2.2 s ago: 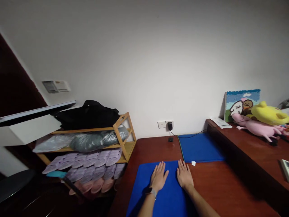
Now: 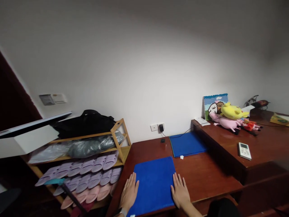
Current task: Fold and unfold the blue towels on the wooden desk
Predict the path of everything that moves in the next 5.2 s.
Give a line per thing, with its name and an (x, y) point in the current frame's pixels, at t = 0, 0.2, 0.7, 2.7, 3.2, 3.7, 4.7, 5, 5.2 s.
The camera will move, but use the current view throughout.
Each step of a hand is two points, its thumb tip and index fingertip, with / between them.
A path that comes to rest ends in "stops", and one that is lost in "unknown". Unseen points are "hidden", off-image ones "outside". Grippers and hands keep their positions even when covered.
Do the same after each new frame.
plain blue towel: (153, 184) (153, 184) (153, 184) (153, 184) (153, 184) (153, 184) (143, 192) (141, 196) outside
blue towel with green trim: (187, 144) (187, 144) (187, 144) (187, 142) (190, 148) (197, 173) (208, 215) stops
left hand: (139, 182)/(137, 173) (165, 188)/(165, 175) (135, 213)/(134, 196) unknown
right hand: (172, 185)/(173, 175) (172, 185)/(173, 175) (172, 186)/(174, 175) (184, 156)/(182, 150) (185, 166)/(184, 159) (194, 196)/(192, 183) (171, 206)/(168, 209) (174, 186)/(169, 186) (195, 175)/(188, 168)

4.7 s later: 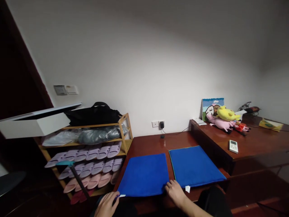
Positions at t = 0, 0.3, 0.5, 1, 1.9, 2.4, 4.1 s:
plain blue towel: (144, 175) (145, 173) (154, 181) (191, 169) (190, 163) (191, 164) (197, 173)
left hand: (120, 195)/(120, 194) (117, 178)/(118, 175) (120, 169)/(119, 163) (166, 145)/(166, 145) (177, 178)/(181, 177) (178, 183)/(182, 181) (195, 185)/(193, 184)
right hand: (167, 188)/(165, 190) (173, 167)/(168, 167) (191, 153)/(185, 150) (212, 140)/(211, 142) (219, 173)/(215, 173) (220, 174)/(218, 174) (212, 177)/(217, 174)

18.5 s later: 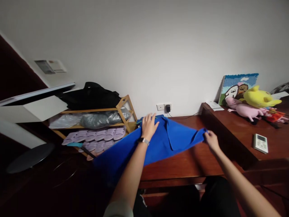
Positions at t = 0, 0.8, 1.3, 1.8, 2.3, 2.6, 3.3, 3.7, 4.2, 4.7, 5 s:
plain blue towel: (151, 145) (164, 153) (162, 152) (162, 153) (160, 153) (156, 156) (169, 159) (169, 170) (180, 149) (174, 156) (185, 165)
left hand: (157, 122)/(156, 118) (155, 162)/(156, 158) (155, 163)/(155, 158) (155, 163)/(156, 158) (156, 163)/(158, 158) (184, 168)/(184, 156) (173, 131)/(175, 134) (190, 140)/(193, 140) (157, 88)/(155, 90) (97, 114)/(97, 113) (126, 127)/(126, 129)
right hand: (204, 131)/(204, 132) (205, 154)/(202, 156) (189, 161)/(190, 164) (193, 162)/(190, 162) (195, 161)/(192, 160) (186, 162)/(182, 160) (187, 162)/(185, 159) (174, 164)/(171, 160) (200, 156)/(198, 155) (244, 160)/(239, 153) (227, 145)/(226, 145)

